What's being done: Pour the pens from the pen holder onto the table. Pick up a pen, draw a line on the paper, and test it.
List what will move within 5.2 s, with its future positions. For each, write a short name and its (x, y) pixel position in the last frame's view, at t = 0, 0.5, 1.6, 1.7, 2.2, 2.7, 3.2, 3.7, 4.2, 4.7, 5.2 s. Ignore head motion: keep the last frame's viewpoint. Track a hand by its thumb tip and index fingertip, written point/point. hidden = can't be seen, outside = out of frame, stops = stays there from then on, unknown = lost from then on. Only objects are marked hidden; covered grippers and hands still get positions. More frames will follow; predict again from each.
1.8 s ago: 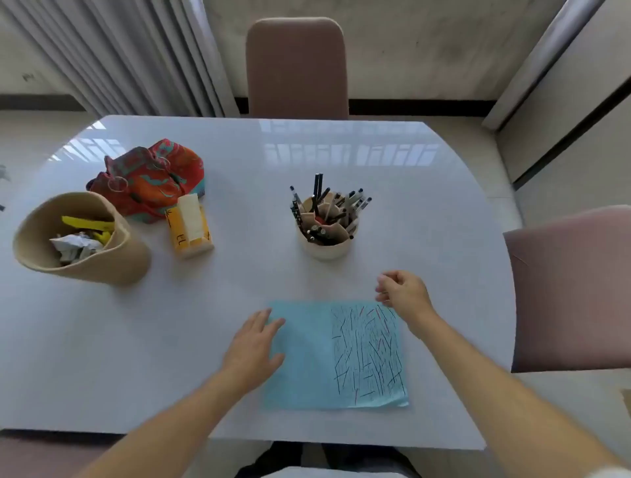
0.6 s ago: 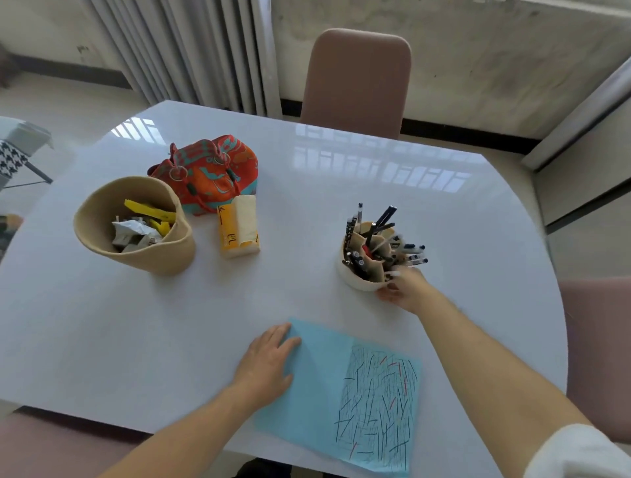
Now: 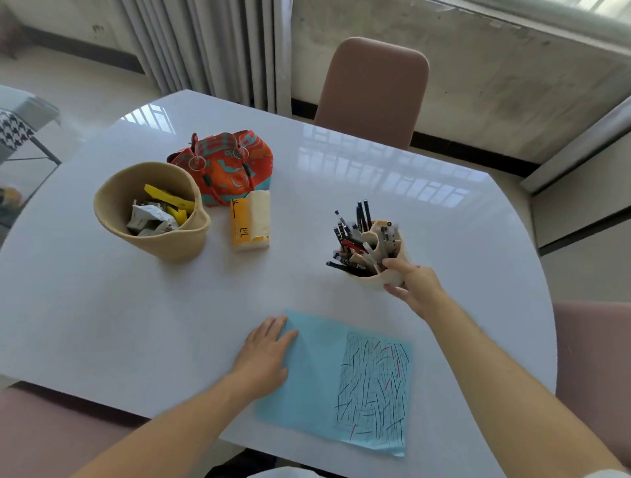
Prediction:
cream round pen holder: (378, 258) (374, 245) (472, 274) (473, 280) (470, 285) stops
black pen with clear cap: hidden hidden (349, 308) (349, 308) (349, 308) (348, 302) (373, 372) (410, 360) (370, 358) (379, 368) (371, 371)
left hand: (284, 364)/(293, 326) (281, 361)/(294, 324) (279, 362)/(294, 327) (279, 363)/(294, 328) (279, 376)/(292, 342) (296, 373)/(302, 350) (339, 381)/(336, 390) (300, 358)/(296, 359) (315, 380)/(310, 378) (317, 370)/(316, 368) (330, 373)/(327, 375)
right hand: (382, 264)/(387, 264) (360, 271)/(396, 253) (481, 284)/(487, 292) (482, 293)/(482, 296) (398, 318)/(398, 314) (359, 317)/(359, 314) (360, 366)/(356, 374) (400, 354)/(396, 353) (360, 354)/(354, 350) (368, 360)/(364, 361) (352, 364)/(347, 370)

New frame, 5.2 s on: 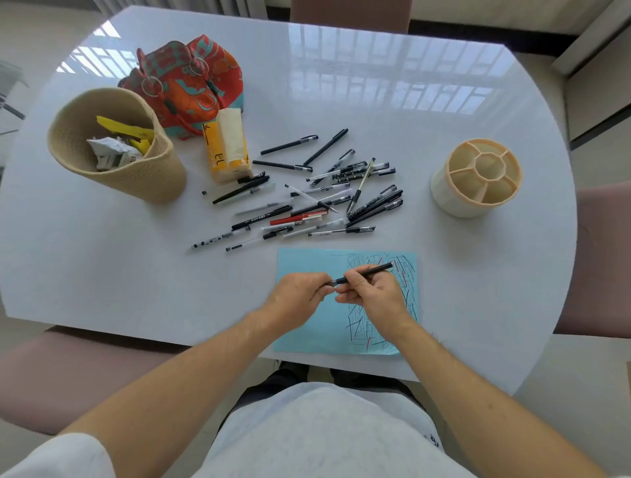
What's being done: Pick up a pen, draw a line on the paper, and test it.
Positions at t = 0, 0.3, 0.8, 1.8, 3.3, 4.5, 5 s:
black pen with clear cap: (363, 274) (386, 270) (458, 285) stops
clear pen with black grip: (342, 232) (342, 232) (342, 232) (361, 258) (365, 272) (446, 279) (447, 279)
left hand: (327, 285)/(325, 288) (336, 292)/(334, 284) (294, 286)/(296, 267) (330, 281)/(334, 275) (316, 285)/(316, 281) (295, 294)/(302, 277) (287, 304)/(298, 285)
right hand: (348, 274)/(344, 280) (382, 267)/(379, 275) (454, 278)/(464, 271) (346, 261)/(344, 265) (355, 274)/(353, 273) (444, 281)/(453, 273) (389, 220)/(376, 213)

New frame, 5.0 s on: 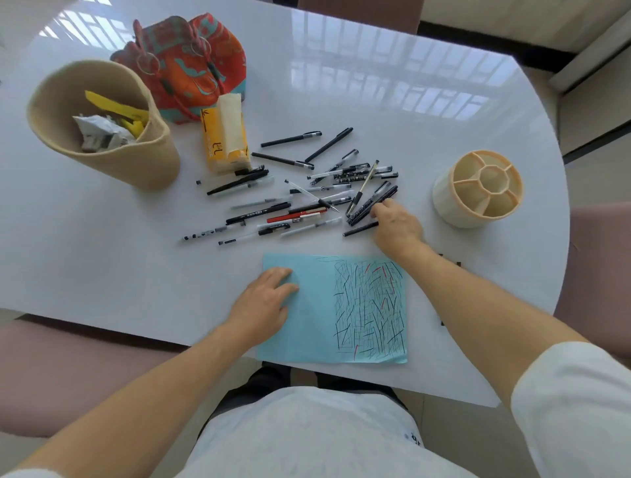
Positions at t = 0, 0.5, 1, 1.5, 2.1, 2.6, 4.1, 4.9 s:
black pen with clear cap: (369, 227) (361, 264) (376, 260) (334, 275) (343, 273) (356, 279) (170, 266) (162, 268)
all-black capped pen: (373, 205) (373, 205) (373, 205) (373, 205) (373, 205) (373, 205) (372, 219) (349, 274)
left hand: (280, 305)/(292, 286) (316, 288)/(320, 274) (286, 278)/(286, 278) (296, 291)/(296, 288) (300, 288)/(300, 284) (307, 280)/(307, 276) (168, 292)/(168, 295) (312, 284)/(318, 271)
right hand: (388, 225)/(375, 217) (351, 267)/(349, 267) (367, 256)/(362, 258) (327, 275)/(321, 270) (334, 274)/(332, 271) (346, 277)/(345, 277) (394, 218)/(380, 204) (342, 275)/(339, 275)

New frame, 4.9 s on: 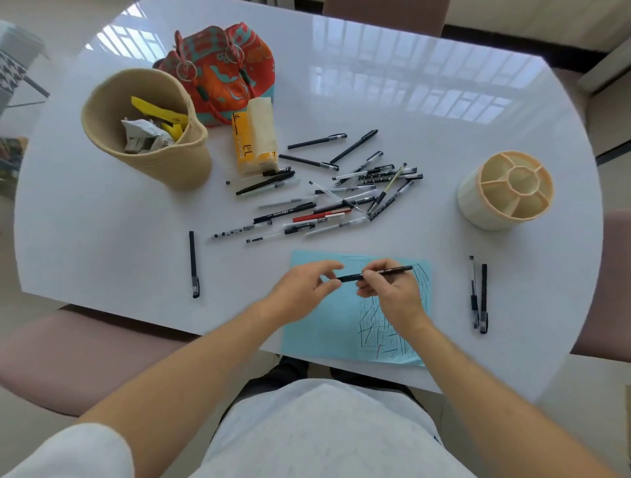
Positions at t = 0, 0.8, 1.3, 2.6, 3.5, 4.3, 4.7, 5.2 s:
all-black capped pen: (375, 273) (375, 269) (387, 268) (487, 284) (494, 276) stops
black patterned pen: (390, 200) (390, 200) (390, 200) (390, 200) (383, 216) (418, 268) (373, 267) (391, 263)
left hand: (337, 282)/(343, 270) (325, 290)/(322, 285) (324, 290)/(322, 287) (330, 285)/(334, 268) (305, 298)/(317, 278) (330, 284)/(325, 286) (331, 298)/(327, 295) (330, 295)/(326, 294)
right hand: (367, 274)/(364, 274) (363, 271)/(359, 266) (377, 273)/(372, 268) (455, 281)/(462, 279) (409, 219)/(397, 213) (397, 266)/(387, 273) (358, 268)/(355, 265) (373, 264)/(371, 263)

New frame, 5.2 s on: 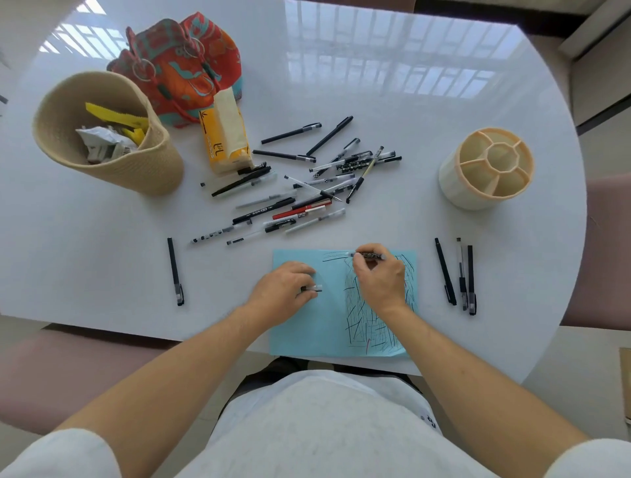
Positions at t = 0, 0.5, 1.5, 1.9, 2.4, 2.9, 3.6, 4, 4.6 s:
black patterned pen: (369, 256) (360, 275) (373, 272) (431, 263) (435, 267) (442, 273) stops
yellowish pen with black grip: (365, 174) (365, 174) (365, 174) (365, 174) (365, 175) (380, 214) (360, 265) (378, 265) (359, 275)
left hand: (316, 290)/(313, 290) (325, 284)/(323, 283) (344, 287)/(338, 285) (304, 292)/(309, 267) (298, 299)/(305, 270) (308, 278)/(310, 260) (311, 285)/(311, 283) (310, 284)/(310, 282) (323, 284)/(322, 285)
right hand: (357, 256)/(355, 254) (356, 273)/(355, 274) (366, 266)/(363, 269) (432, 273)/(432, 263) (357, 181)/(364, 190) (368, 222)/(366, 225) (350, 267)/(345, 262) (367, 267)/(362, 265) (343, 277)/(341, 279)

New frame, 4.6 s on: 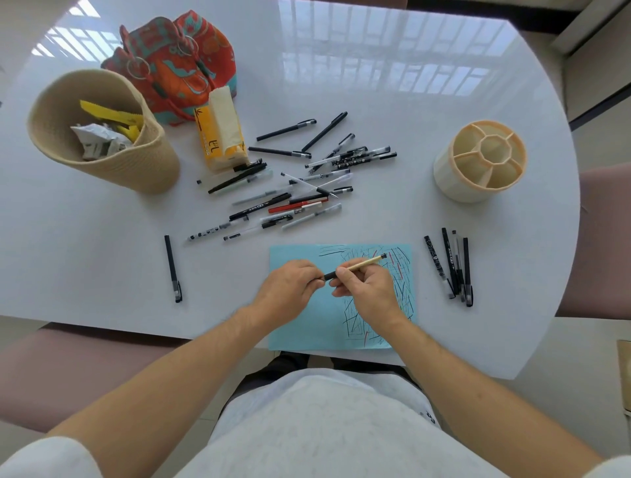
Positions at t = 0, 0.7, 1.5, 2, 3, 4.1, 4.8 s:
yellowish pen with black grip: (355, 267) (217, 248) (175, 269) stops
clear uncapped pen with black grip: (310, 184) (307, 185) (448, 233) (366, 267) (388, 249) hidden (437, 266)
translucent white pen: (312, 217) (312, 217) (312, 217) (312, 217) (312, 217) (358, 214) (400, 250)
left hand: (320, 278)/(319, 279) (217, 278)/(216, 276) (219, 282)/(215, 277) (309, 303)/(314, 274) (309, 288)/(306, 265) (299, 289)/(299, 268) (310, 272)/(299, 280)
right hand: (340, 271)/(338, 272) (328, 197)/(326, 195) (430, 243)/(435, 243) (354, 269)/(352, 264) (379, 254)/(378, 257) (352, 228)/(349, 223) (381, 251)/(376, 258)

